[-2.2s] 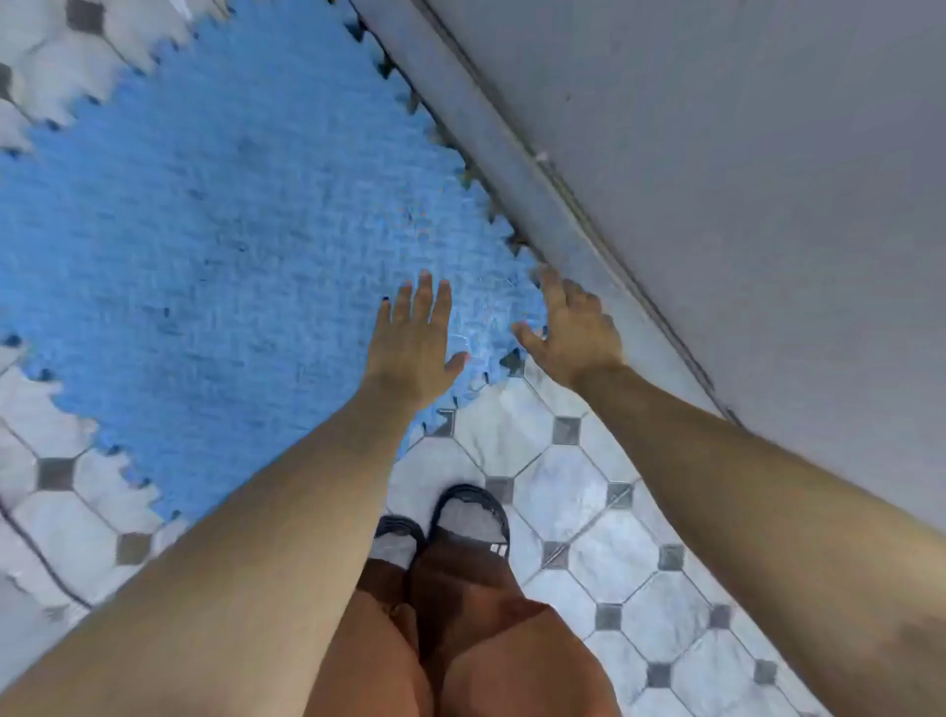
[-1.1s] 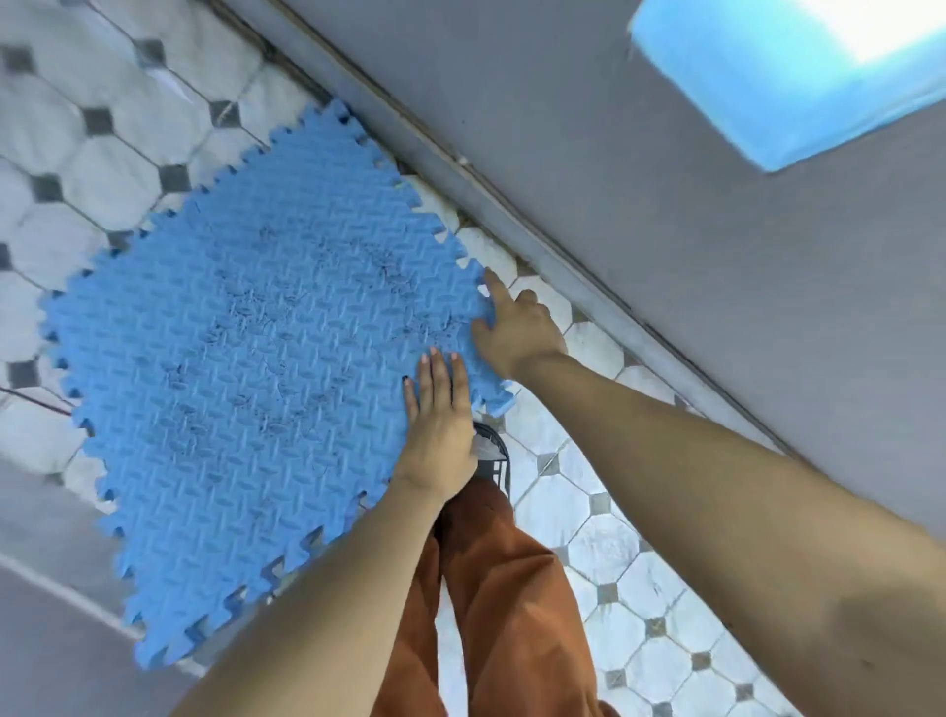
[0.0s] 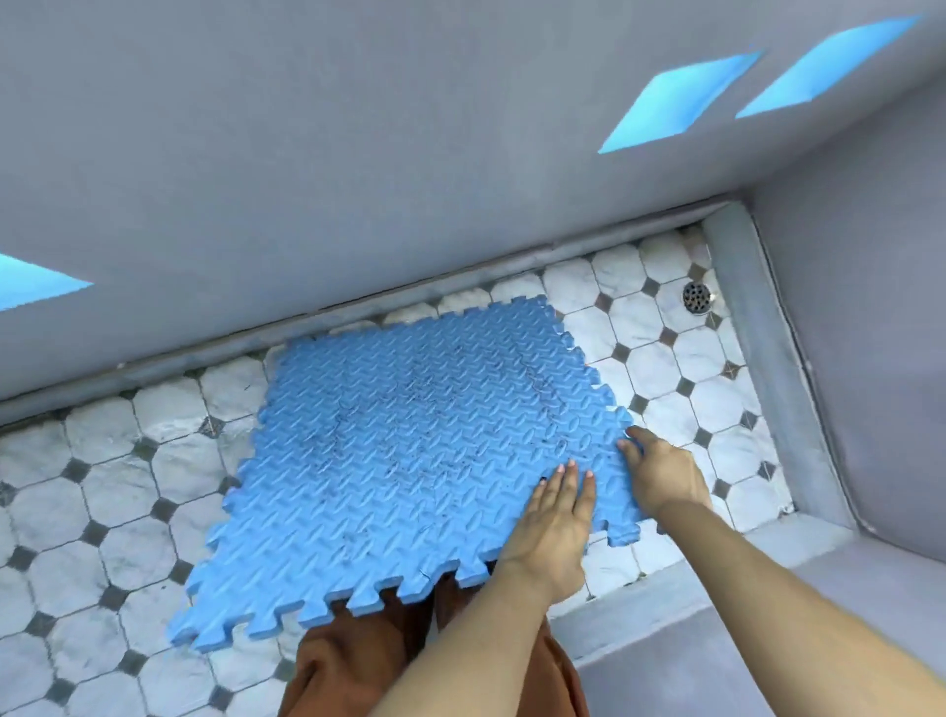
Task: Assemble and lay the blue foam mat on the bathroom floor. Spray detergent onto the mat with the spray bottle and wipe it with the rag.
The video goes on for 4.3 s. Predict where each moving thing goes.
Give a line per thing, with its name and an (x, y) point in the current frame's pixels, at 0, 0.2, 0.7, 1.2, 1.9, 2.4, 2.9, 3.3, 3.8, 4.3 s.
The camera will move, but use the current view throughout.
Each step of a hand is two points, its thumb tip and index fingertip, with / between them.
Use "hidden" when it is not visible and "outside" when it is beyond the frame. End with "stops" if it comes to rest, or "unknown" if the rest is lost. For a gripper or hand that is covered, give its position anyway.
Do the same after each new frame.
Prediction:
blue foam puzzle mat: (421, 436) (508, 440) (696, 413) (649, 389) (639, 387) stops
left hand: (567, 541)/(586, 463) (644, 570)/(684, 497) (751, 569)/(744, 498) (631, 491)/(644, 455) (564, 393)/(599, 357) (826, 454)/(907, 404) outside outside outside outside
right hand: (623, 437)/(627, 429) (724, 473)/(722, 466) (860, 587)/(852, 583) (690, 548)/(689, 546) (605, 491)/(635, 501) outside unknown

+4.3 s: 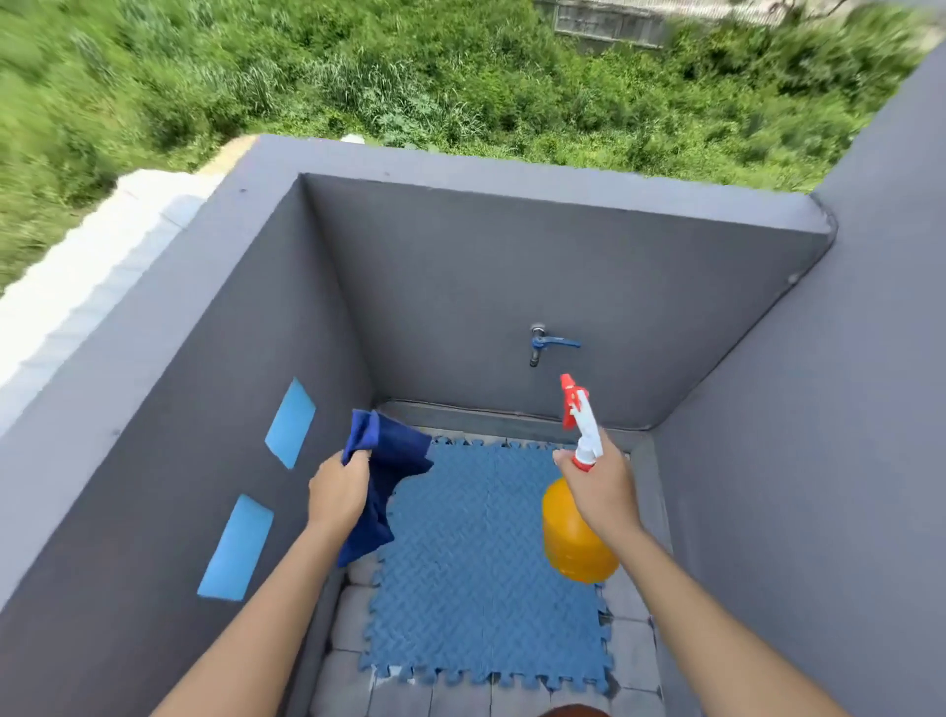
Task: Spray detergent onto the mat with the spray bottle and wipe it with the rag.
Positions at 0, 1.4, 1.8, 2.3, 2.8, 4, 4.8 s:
orange spray bottle: (579, 514) (521, 581) (523, 593) (538, 605) (565, 659) outside outside
dark blue rag: (380, 473) (391, 552) (390, 547) (391, 548) (397, 552) (480, 539) (480, 539)
left hand: (356, 455)/(361, 475) (404, 548)/(394, 529) (406, 541)/(393, 526) (406, 538)/(390, 528) (414, 544)/(402, 525) (531, 555)/(526, 521) (536, 528)/(529, 501)
right hand: (559, 453)/(572, 428) (471, 531)/(473, 534) (474, 534)/(478, 548) (463, 559)/(482, 569) (481, 626)/(506, 628) (585, 619)/(597, 648) (580, 622)/(595, 650)

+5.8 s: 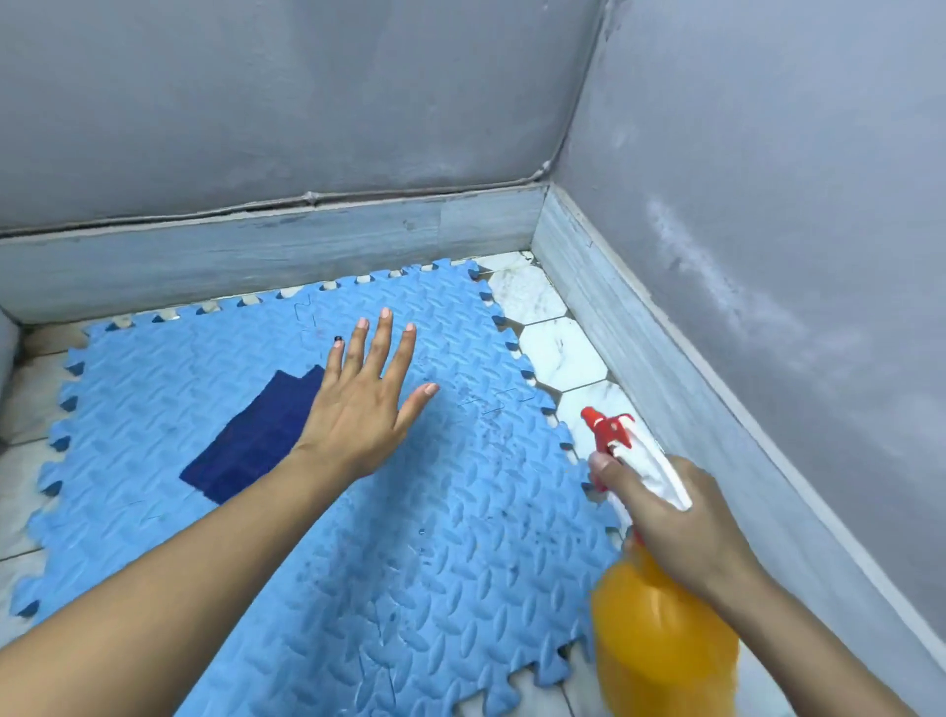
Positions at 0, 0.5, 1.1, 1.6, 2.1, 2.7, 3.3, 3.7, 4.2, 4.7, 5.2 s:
orange spray bottle: (661, 614) (686, 489) stops
dark blue rag: (263, 433) (263, 433) (263, 433) (304, 405) (374, 305) (264, 345) (297, 401) (296, 407) (381, 296) (392, 320) (241, 421)
left hand: (429, 384)/(407, 322) (582, 426)/(559, 357) (371, 404)/(333, 356) (366, 428)/(346, 383) (418, 334)/(415, 304) (285, 360)/(288, 330) (337, 419)/(329, 381) (341, 428)/(336, 393) (423, 311)/(414, 283) (428, 338)/(428, 310) (286, 441)/(271, 403)
right hand: (593, 458)/(604, 492) (739, 404)/(738, 407) (463, 408)/(494, 338) (452, 395)/(474, 356) (455, 385)/(475, 350) (455, 383)/(475, 351) (457, 386)/(476, 350) (420, 421)/(441, 377) (426, 403)/(470, 366) (444, 411)/(470, 384) (442, 407)/(472, 379)

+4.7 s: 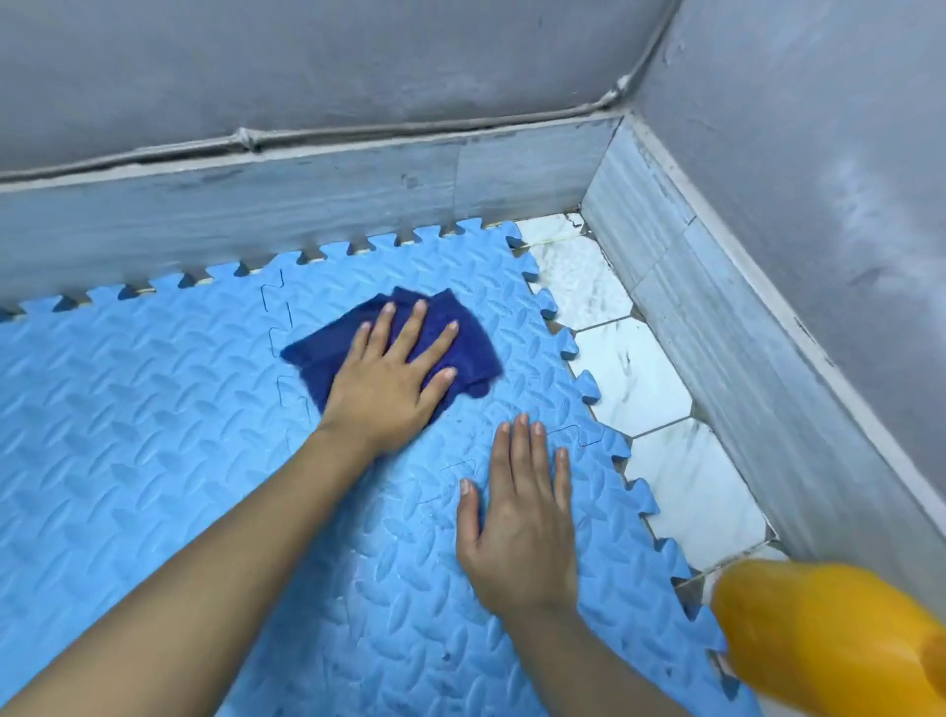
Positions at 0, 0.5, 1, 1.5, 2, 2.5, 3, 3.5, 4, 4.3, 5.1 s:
dark blue rag: (395, 355) (149, 551) outside outside (501, 596) outside (575, 590) (515, 616) outside (76, 554) (251, 639)
left hand: (448, 365)/(447, 316) (236, 551)/(214, 479) (61, 676)/(47, 588) (229, 673)/(225, 566) (536, 607)/(551, 532) outside (605, 657)/(637, 602) (562, 609)/(583, 543) outside (186, 474)/(165, 425) (341, 631)/(332, 538)
right hand: (472, 480)/(508, 431) (471, 478)/(512, 425) (471, 476)/(515, 419) (593, 701)/(605, 599) (665, 704)/(671, 612) outside/(676, 612) outside/(691, 611) outside/(674, 615) (409, 583)/(414, 495) (402, 519)/(407, 449) (435, 491)/(422, 445)

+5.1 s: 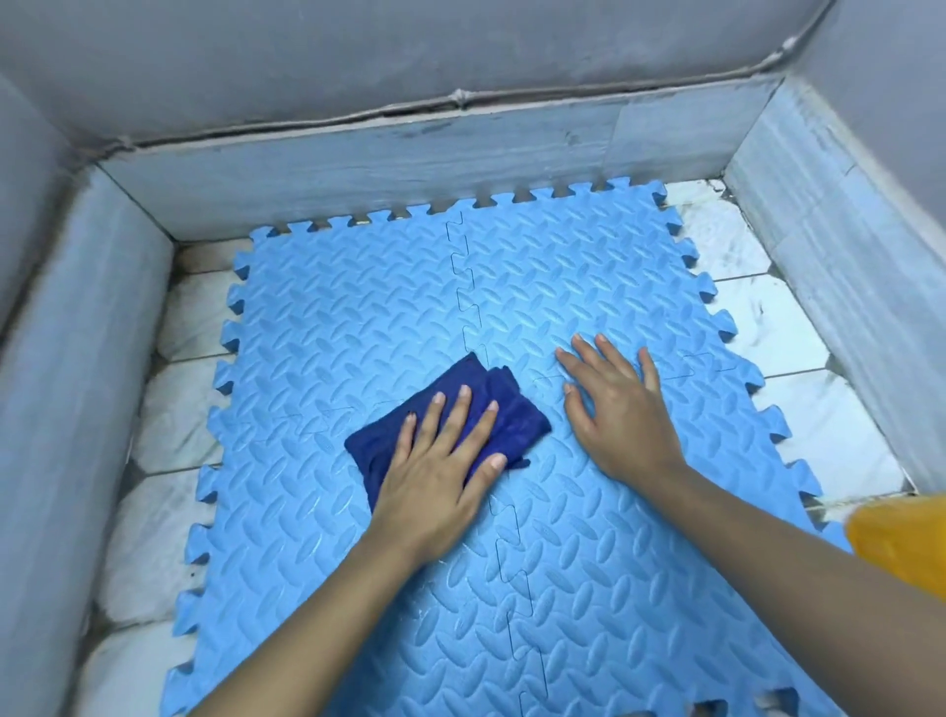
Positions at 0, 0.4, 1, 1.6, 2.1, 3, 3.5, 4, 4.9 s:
dark blue rag: (448, 433) (414, 385) hidden hidden hidden (413, 342) (612, 225) (355, 263) (431, 576)
left hand: (499, 458)/(492, 399) (477, 339)/(440, 284) outside outside outside (455, 396)/(426, 339) (642, 272)/(642, 238) (352, 327)/(332, 294) (435, 615)/(432, 549)
right hand: (571, 385)/(560, 352) (568, 338)/(577, 280) unknown

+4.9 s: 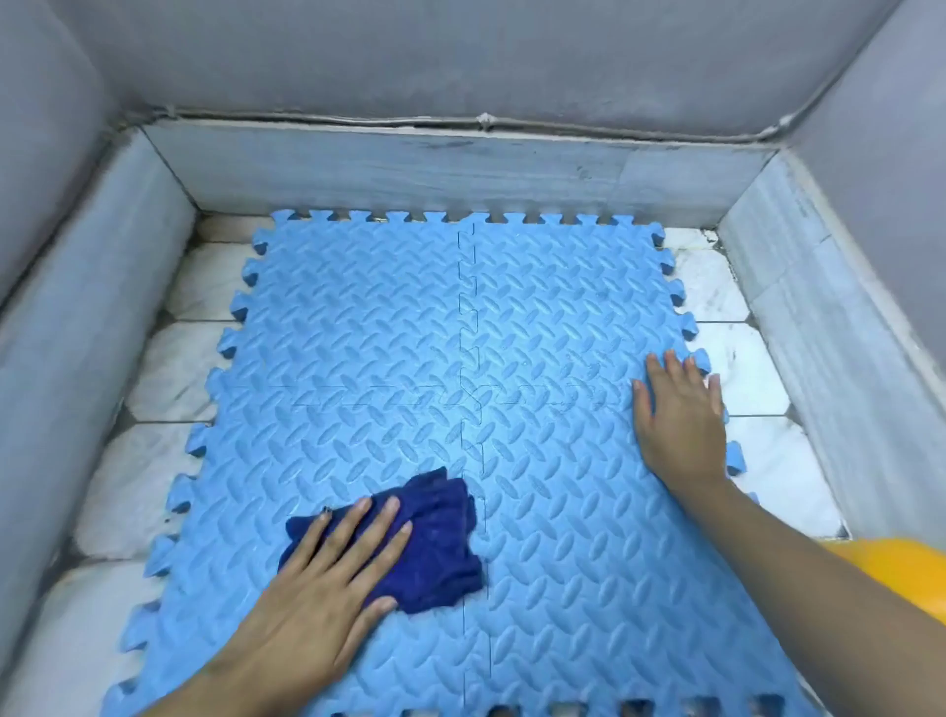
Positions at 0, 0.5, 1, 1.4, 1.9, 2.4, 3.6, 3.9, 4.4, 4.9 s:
dark blue rag: (392, 547) (386, 575) (605, 296) (512, 490) (670, 426) (684, 449) (447, 422) (537, 539) (611, 557) outside
left hand: (390, 588)/(396, 530) (405, 648)/(422, 563) (593, 306)/(585, 271) (504, 543)/(513, 496) (653, 469)/(652, 427) (667, 467)/(673, 419) (458, 455)/(464, 404) (543, 571)/(554, 514) (585, 535)/(562, 502) outside
right hand: (639, 383)/(654, 365) (685, 510)/(698, 463) (696, 497)/(720, 451) (675, 505)/(692, 461) (729, 508)/(713, 455) (734, 628)/(746, 573) (636, 501)/(638, 448) (659, 504)/(651, 452) (698, 656)/(730, 577) outside

